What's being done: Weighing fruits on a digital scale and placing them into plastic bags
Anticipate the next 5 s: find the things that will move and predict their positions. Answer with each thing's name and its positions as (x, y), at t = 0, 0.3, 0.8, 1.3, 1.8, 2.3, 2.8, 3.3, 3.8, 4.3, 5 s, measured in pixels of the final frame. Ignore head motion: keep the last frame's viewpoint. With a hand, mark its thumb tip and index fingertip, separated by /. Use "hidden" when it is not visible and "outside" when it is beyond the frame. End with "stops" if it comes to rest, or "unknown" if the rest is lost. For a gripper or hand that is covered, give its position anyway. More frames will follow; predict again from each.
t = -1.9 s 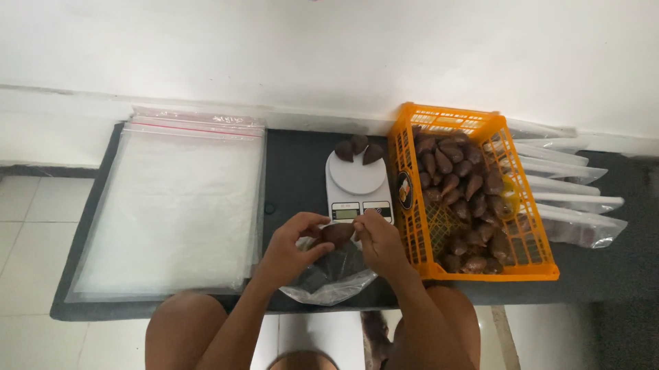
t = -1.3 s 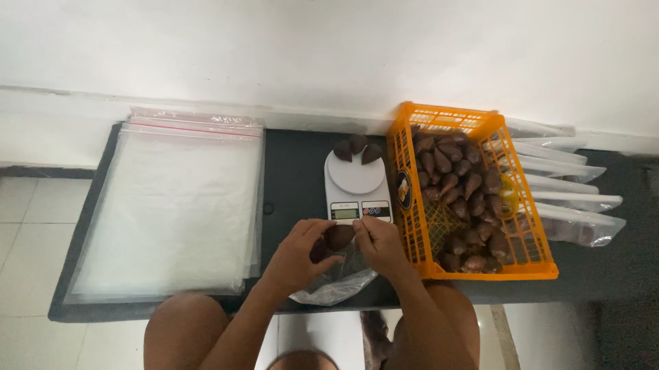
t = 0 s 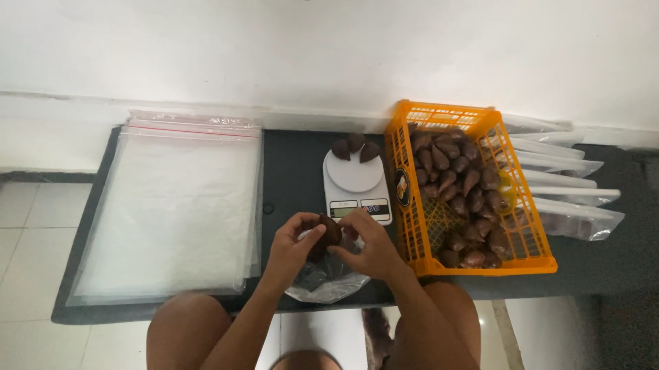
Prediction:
clear zip plastic bag: (327, 273) (325, 273) (324, 266) (324, 263) (328, 260) (328, 261) (328, 261) (328, 261) (328, 261) (328, 261) (320, 263)
brown salak fruit: (328, 231) (330, 237) (343, 243) (337, 241) (339, 247) (339, 247) (339, 247) (339, 247) (339, 247) hidden hidden
brown salak fruit: (369, 151) (369, 151) (369, 151) (369, 151) (369, 151) (369, 151) (367, 152) (367, 155) (363, 181) (338, 256) (328, 263)
left hand: (322, 227)/(320, 219) (320, 228)/(319, 228) (294, 216)/(297, 213) stops
right hand: (326, 249)/(336, 228) (330, 251)/(336, 227) (351, 253)/(346, 230) (347, 251)/(346, 236) (351, 223)/(352, 217) (347, 183)/(367, 155) (348, 177)/(370, 151) (350, 176)/(374, 153) (346, 185)/(363, 166) (333, 270)/(326, 243) (336, 248)/(338, 242)

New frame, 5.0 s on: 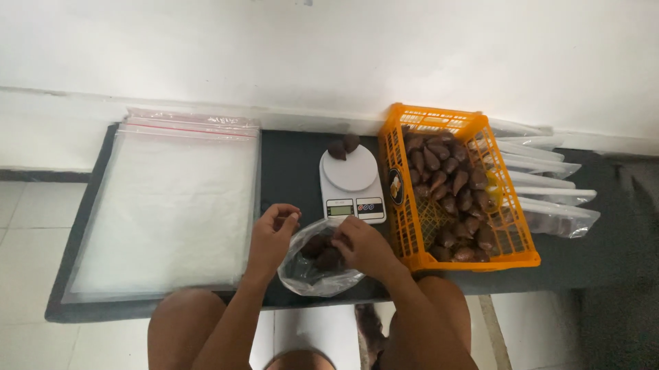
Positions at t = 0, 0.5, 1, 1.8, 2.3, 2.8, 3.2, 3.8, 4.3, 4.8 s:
brown salak fruit: (337, 150) (337, 150) (339, 159) (324, 253) hidden hidden hidden hidden hidden hidden
brown salak fruit: (351, 142) (355, 148) (359, 153) (358, 161) (358, 161) (356, 157) (350, 168) (350, 204) (347, 257) (349, 260)
left hand: (294, 215)/(298, 212) (291, 204)/(296, 201) (290, 204)/(294, 201) (302, 221)/(306, 218) (302, 224)/(306, 221) (299, 221)/(303, 219) (298, 220)/(303, 217) (292, 221)/(294, 217) (277, 232)/(278, 226) (284, 252)/(281, 246)
right hand: (336, 245)/(338, 239) (332, 155)/(344, 125) (336, 168)/(345, 151) (322, 269)/(322, 241) (332, 223)/(334, 218) (351, 186)/(357, 153) (348, 180)/(353, 161) (346, 215)/(349, 194) (360, 266)/(345, 251) (361, 256)/(368, 237)

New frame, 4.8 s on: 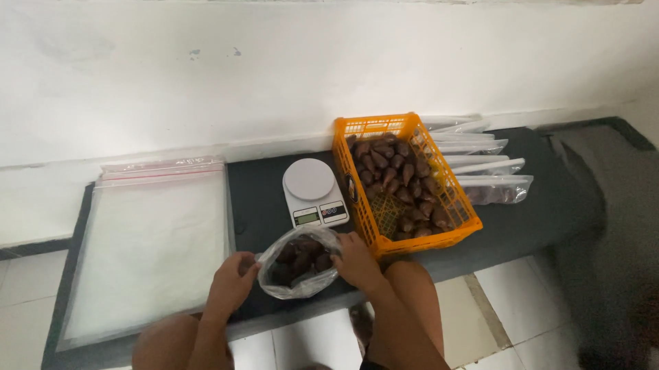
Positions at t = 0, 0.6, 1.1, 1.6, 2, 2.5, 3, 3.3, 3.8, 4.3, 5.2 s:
clear zip plastic bag: (299, 263) (300, 257) (297, 258) (286, 250) (287, 252) (283, 251) (285, 245) (284, 248) (290, 250) (294, 245) (293, 253)
left hand: (258, 264)/(256, 261) (269, 261)/(270, 265) (263, 263)/(265, 257) (221, 259)/(220, 251) (240, 250)/(237, 254) (227, 247)/(226, 245) (212, 254)/(220, 250) (219, 253)/(217, 250) (234, 250)/(236, 251) (224, 253)/(224, 249) (228, 253)/(230, 252)
right hand: (331, 256)/(336, 238) (326, 242)/(327, 240) (327, 247)/(328, 238) (350, 229)/(345, 221) (338, 227)/(339, 229) (339, 229)/(341, 223) (355, 227)/(351, 217) (347, 229)/(345, 225) (343, 233)/(344, 227) (365, 225)/(362, 219) (358, 232)/(348, 224)

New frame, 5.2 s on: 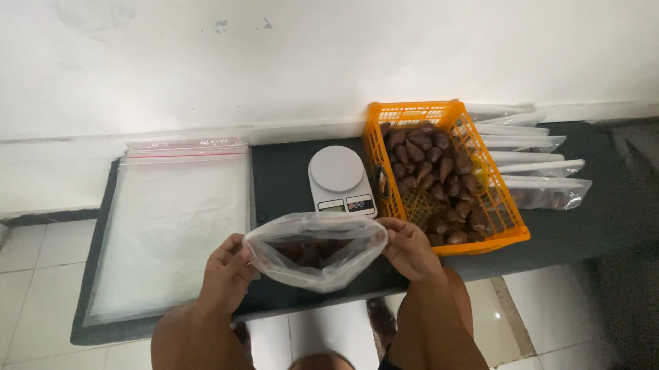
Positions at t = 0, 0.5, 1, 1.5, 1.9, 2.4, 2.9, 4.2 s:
clear zip plastic bag: (315, 252) (320, 250) (323, 270) (319, 259) (325, 248) (328, 255) (314, 241) (320, 247)
left hand: (247, 247)/(250, 246) (240, 255)/(243, 255) (252, 287)/(251, 276) (241, 280)/(237, 279) (243, 254)/(249, 245) (258, 263)/(255, 244) (222, 237)/(223, 237) (204, 249)/(214, 242)
right hand: (387, 235)/(377, 224) (401, 233)/(401, 234) (394, 252)/(397, 243) (397, 232)/(396, 223) (401, 224)/(395, 220) (399, 231)/(402, 225) (404, 224)/(404, 216) (411, 232)/(411, 211)

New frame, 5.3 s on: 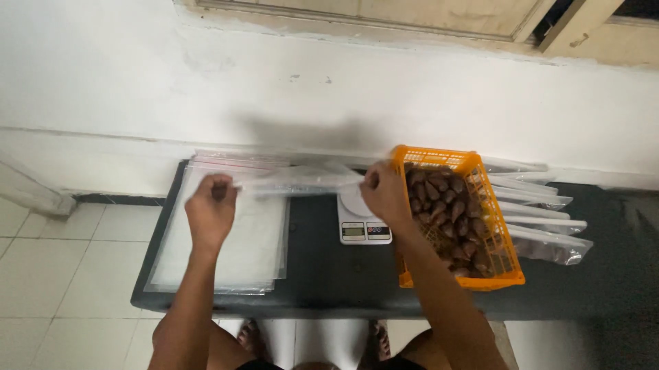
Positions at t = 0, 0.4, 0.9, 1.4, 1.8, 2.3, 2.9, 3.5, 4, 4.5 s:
clear zip plastic bag: (299, 181) (297, 216) (301, 218) (304, 223) (303, 225) (305, 225) (304, 225) (301, 227) (299, 235) (302, 237)
left hand: (234, 187)/(232, 182) (249, 273)/(249, 265) (265, 277)/(263, 269) (274, 276)/(266, 280) (271, 286)/(272, 283) (278, 292)/(278, 285) (273, 274)/(272, 268) (248, 283)/(248, 277) (249, 303)/(247, 294) (255, 301)/(253, 296)
right hand: (362, 186)/(366, 182) (343, 263)/(345, 259) (349, 259)/(352, 259) (368, 252)/(369, 253) (360, 255)/(360, 252) (363, 263)/(360, 257) (351, 264)/(354, 266) (362, 263)/(362, 262) (357, 284)/(358, 277) (362, 281)/(364, 274)

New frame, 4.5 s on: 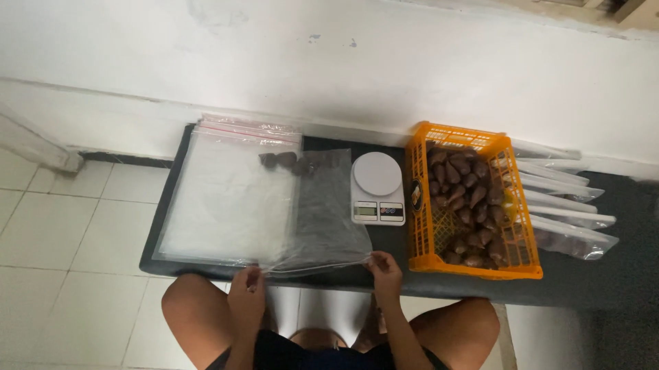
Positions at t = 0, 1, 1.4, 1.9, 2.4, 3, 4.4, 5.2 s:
left hand: (261, 275)/(260, 270) (264, 284)/(256, 282) (262, 279)/(262, 281) (263, 284)/(273, 267) (265, 288)/(255, 250) (268, 295)/(263, 287) (253, 274)/(252, 277) (255, 283)/(253, 282)
right hand: (371, 261)/(373, 254) (369, 267)/(369, 265) (369, 264)/(368, 263) (363, 266)/(359, 248) (370, 282)/(364, 246) (365, 273)/(367, 246) (354, 279)/(355, 251) (351, 277)/(352, 254)

